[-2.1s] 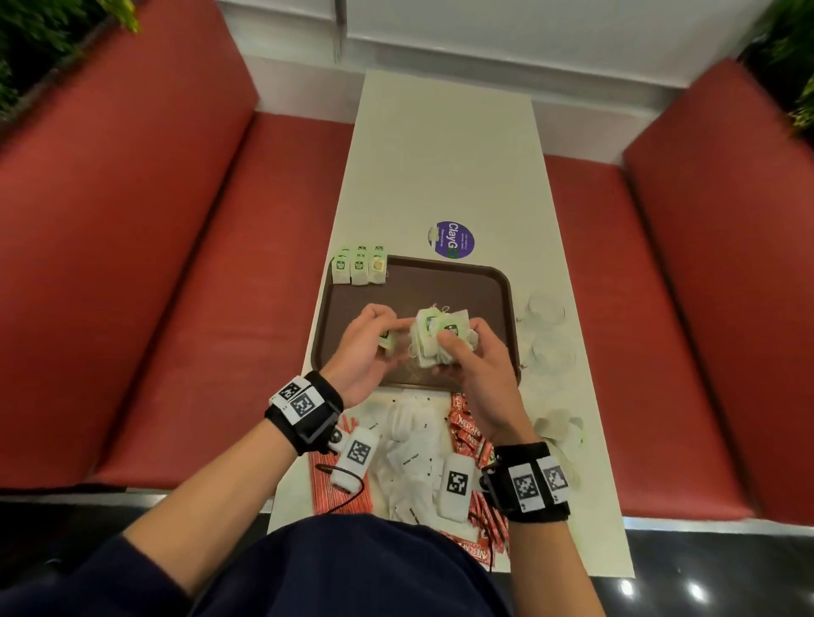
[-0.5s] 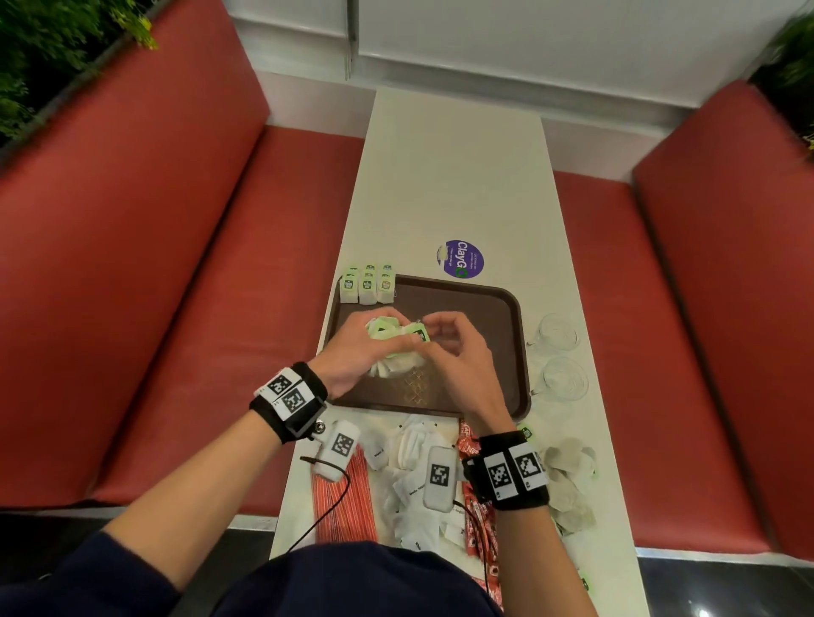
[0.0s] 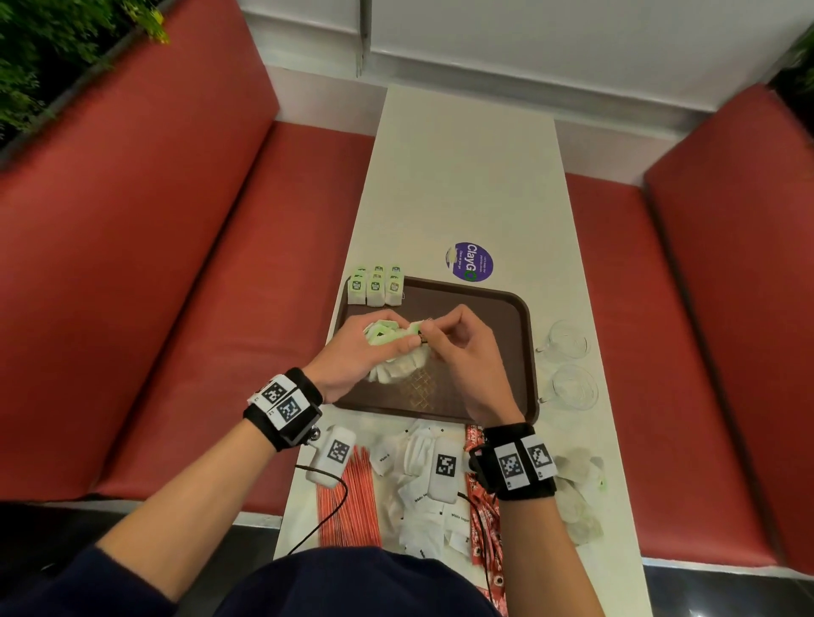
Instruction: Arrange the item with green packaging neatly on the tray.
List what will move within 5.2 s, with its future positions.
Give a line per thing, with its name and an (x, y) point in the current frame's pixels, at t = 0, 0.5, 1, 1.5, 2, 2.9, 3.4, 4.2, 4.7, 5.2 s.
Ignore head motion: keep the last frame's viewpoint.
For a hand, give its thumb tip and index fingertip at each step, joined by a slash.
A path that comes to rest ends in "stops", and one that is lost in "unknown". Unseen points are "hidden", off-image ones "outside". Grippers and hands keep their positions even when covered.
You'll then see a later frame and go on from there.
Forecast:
bunch of green-tagged tea bags: (396, 349) (379, 354) (361, 341) (312, 342) (312, 332) (322, 328) (337, 333) (326, 329) (314, 317) (311, 317)
green-tagged tea bag: hidden (412, 319) (383, 311) (355, 303) (352, 295) stops
green-tagged tea bag: hidden hidden hidden hidden hidden hidden (361, 318) (383, 275) (372, 309) (372, 301)
left hand: (415, 341)/(412, 337) (402, 344)/(406, 329) (381, 324)/(380, 323) (324, 315)/(324, 321) (323, 302)/(325, 307) (333, 300)/(334, 307) (362, 324)/(357, 316) (347, 322)/(338, 316) (331, 305)/(324, 301) (328, 304)/(323, 302)
right hand: (426, 326)/(433, 336) (424, 305)/(430, 299) (390, 302)/(390, 300) (357, 300)/(356, 295) (353, 287)/(356, 278) (334, 322)/(341, 316) (367, 319)/(376, 323) (392, 267)/(388, 260) (380, 301)/(372, 296) (385, 288)/(378, 282)

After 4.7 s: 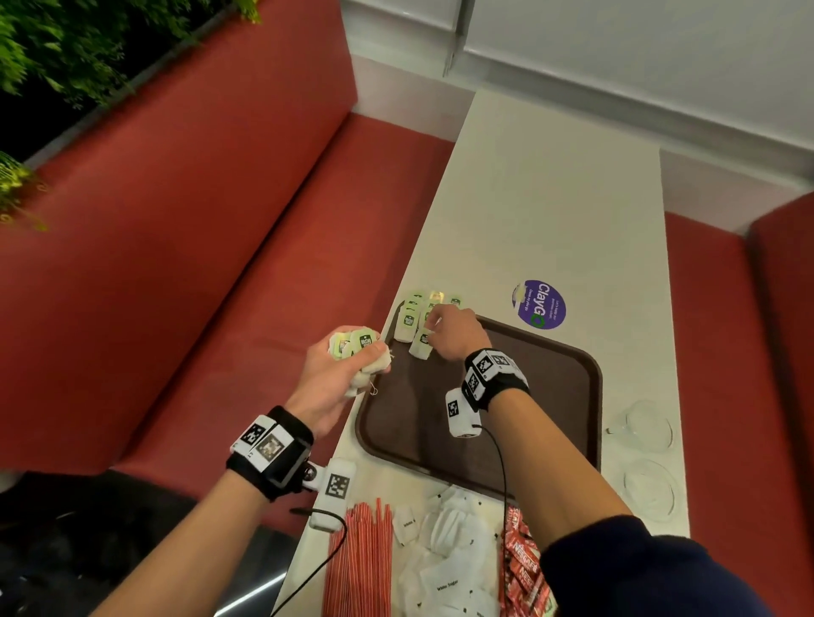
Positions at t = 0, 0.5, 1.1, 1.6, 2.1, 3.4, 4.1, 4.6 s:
bunch of green-tagged tea bags: (360, 355) (357, 355) (387, 365) (406, 392) (407, 381) (376, 368) (383, 393) (372, 381)
green-tagged tea bag: hidden hidden (404, 358) (452, 387) (445, 369) (445, 338) stops
left hand: (382, 346)/(374, 337) (380, 345)/(373, 337) (419, 372)/(407, 353) (436, 386)/(432, 379) (434, 380)/(427, 371) (389, 351)/(394, 343) (413, 391)/(405, 370) (402, 373)/(393, 358)
right hand: (433, 337)/(425, 329) (441, 324)/(434, 314) (412, 349)/(416, 346) (467, 375)/(472, 374) (450, 378)/(457, 370) (453, 331)/(462, 327) (424, 402)/(437, 398) (413, 408)/(421, 404)

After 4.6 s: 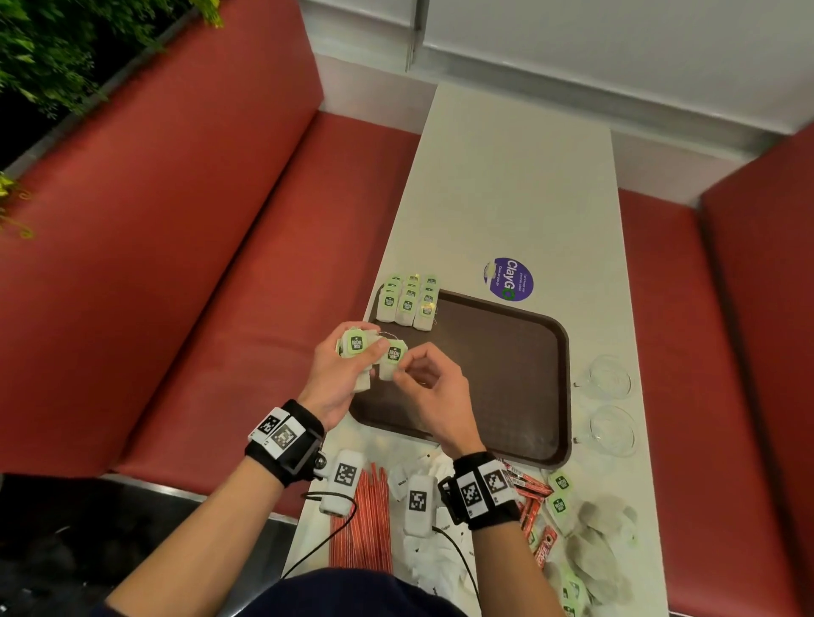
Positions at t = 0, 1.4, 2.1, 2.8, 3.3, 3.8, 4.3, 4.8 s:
bunch of green-tagged tea bags: (359, 352) (340, 350) (367, 359) (372, 371) (363, 370) (349, 358) (346, 357) (352, 352)
green-tagged tea bag: (392, 359) (384, 314) stops
green-tagged tea bag: hidden hidden (386, 352) (403, 340) (426, 322) (402, 323) stops
left hand: (385, 343)/(377, 330) (342, 327)/(347, 322) (394, 359)/(382, 336) (399, 354)/(396, 347) (379, 348)/(375, 348) (362, 332)/(361, 332) (359, 332)/(359, 332) (361, 320)/(365, 326)
right hand: (397, 373)/(404, 368) (389, 326)/(387, 312) (399, 340)/(398, 340) (415, 330)/(421, 330) (430, 318)/(435, 314) (406, 315)/(407, 314) (412, 310)/(415, 295) (397, 306)/(399, 308)

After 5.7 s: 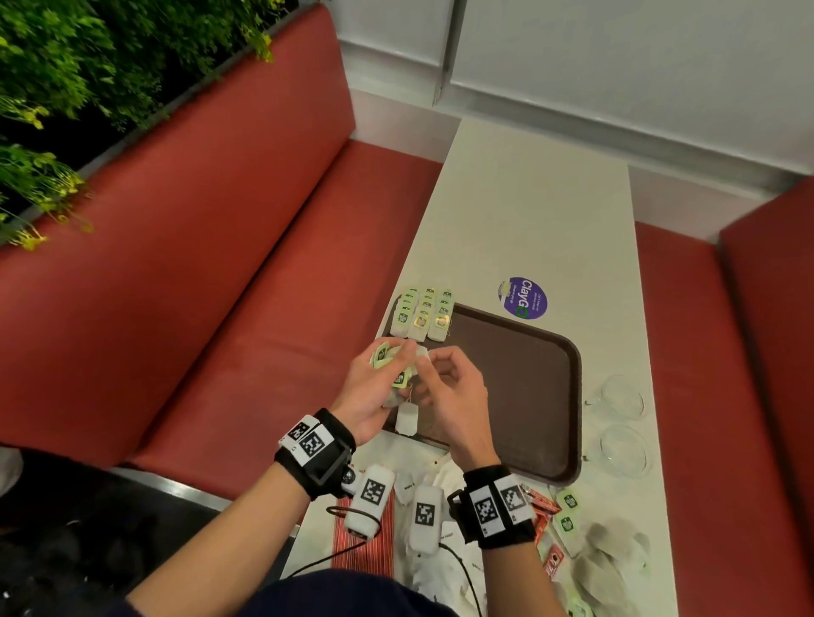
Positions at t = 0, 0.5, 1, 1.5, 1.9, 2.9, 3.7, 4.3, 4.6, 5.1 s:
bunch of green-tagged tea bags: (396, 366) (395, 356) (408, 337) (396, 318) (381, 339) (374, 344) (373, 359) (354, 400) (374, 390) (378, 372)
green-tagged tea bag: (407, 419) (407, 419) (407, 419) (407, 419) (407, 419) (407, 419) (407, 419) (408, 420) (414, 394) (411, 362)
green-tagged tea bag: hidden (440, 346) (454, 327) (462, 300) (436, 333) stops
left hand: (413, 345)/(414, 346) (410, 331)/(425, 344) (441, 328)/(435, 323) (416, 297)/(415, 305) (394, 305)/(396, 320) (388, 311)/(395, 320) (383, 353)/(389, 336) (385, 386)/(371, 395) (406, 414)/(408, 379) (407, 368)/(404, 361)
right hand: (423, 357)/(425, 363) (469, 334)/(454, 335) (459, 321)/(471, 297) (472, 304)/(475, 301) (441, 334)/(448, 326) (434, 338)/(448, 331) (440, 349)/(442, 353) (409, 413)/(411, 411) (427, 383)/(418, 384) (415, 361)/(412, 357)

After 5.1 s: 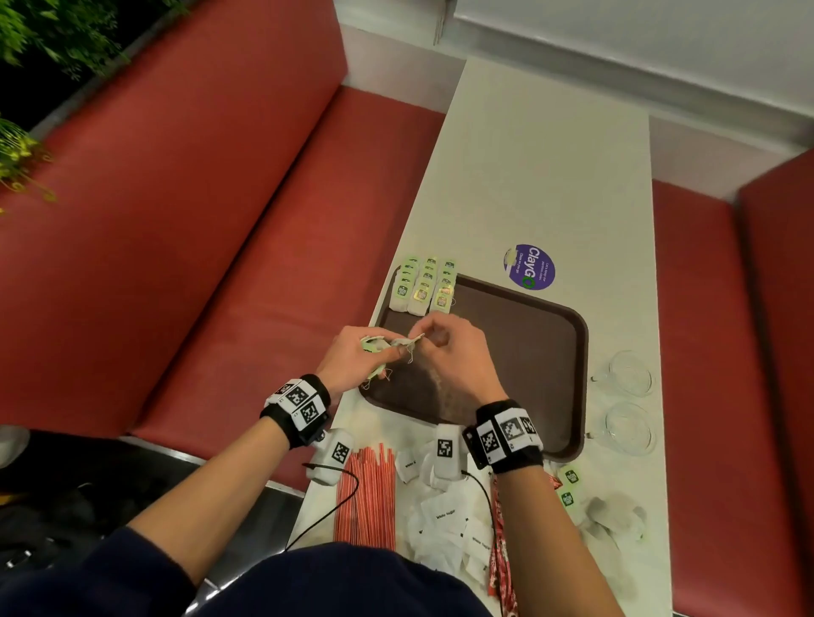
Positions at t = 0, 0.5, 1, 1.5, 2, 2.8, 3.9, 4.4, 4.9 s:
bunch of green-tagged tea bags: (376, 352) (357, 339) (341, 331) (343, 325) (343, 329) (370, 337) (374, 347) (359, 341) (357, 336)
green-tagged tea bag: (412, 342) (412, 297) (397, 308) stops
green-tagged tea bag: hidden hidden hidden hidden hidden hidden (441, 307) (419, 311) (418, 308)
left hand: (407, 348)/(405, 341) (384, 327)/(380, 327) (366, 309)/(358, 315) (365, 299)/(359, 307) (362, 301)/(360, 310) (387, 330)/(390, 312) (392, 330)/(389, 329) (372, 332)/(374, 324) (370, 327)/(372, 318)
right hand: (416, 341)/(413, 338) (412, 298)/(409, 291) (404, 303)/(400, 294) (407, 297)/(404, 279) (395, 314)/(400, 304) (389, 338)/(395, 333) (441, 308)/(441, 302) (423, 306)/(422, 297) (421, 300)/(427, 285)

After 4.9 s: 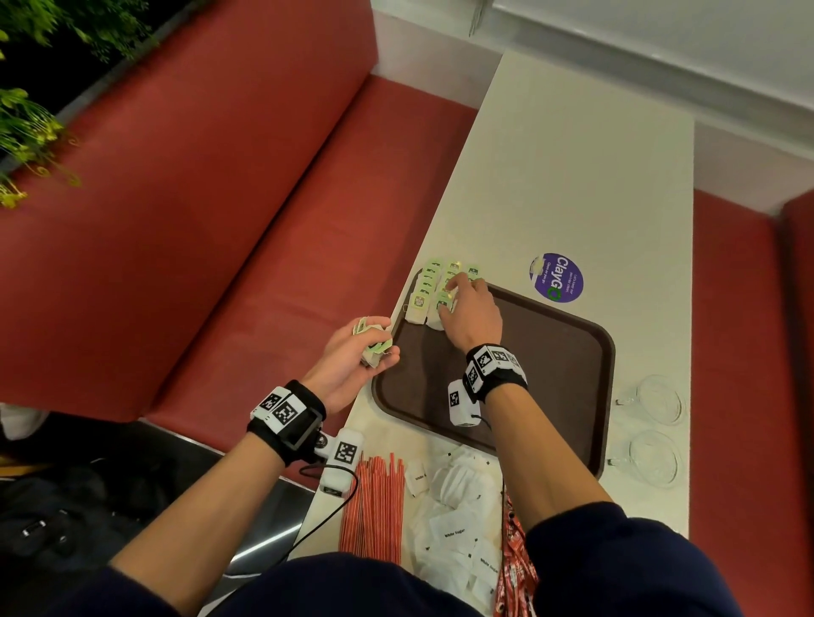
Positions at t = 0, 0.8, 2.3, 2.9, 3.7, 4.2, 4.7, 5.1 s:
bunch of green-tagged tea bags: (374, 343) (389, 340) (415, 374) (425, 366) (400, 356) (400, 350) (402, 344) (418, 355)
green-tagged tea bag: hidden hidden (445, 370) (463, 344) (458, 324) (459, 325) (461, 319) (472, 328)
left hand: (388, 335)/(391, 325) (398, 344)/(406, 322) (439, 358)/(447, 362) (452, 358)/(454, 358) (418, 342)/(418, 344) (419, 334)/(417, 336) (417, 327)/(418, 327) (427, 357)/(432, 341)
right hand: (442, 308)/(449, 292) (432, 313)/(433, 314) (453, 368)/(450, 360) (476, 346)/(480, 340) (468, 326)/(470, 326) (457, 338)/(468, 329) (459, 327)/(467, 319) (453, 343)/(450, 347)

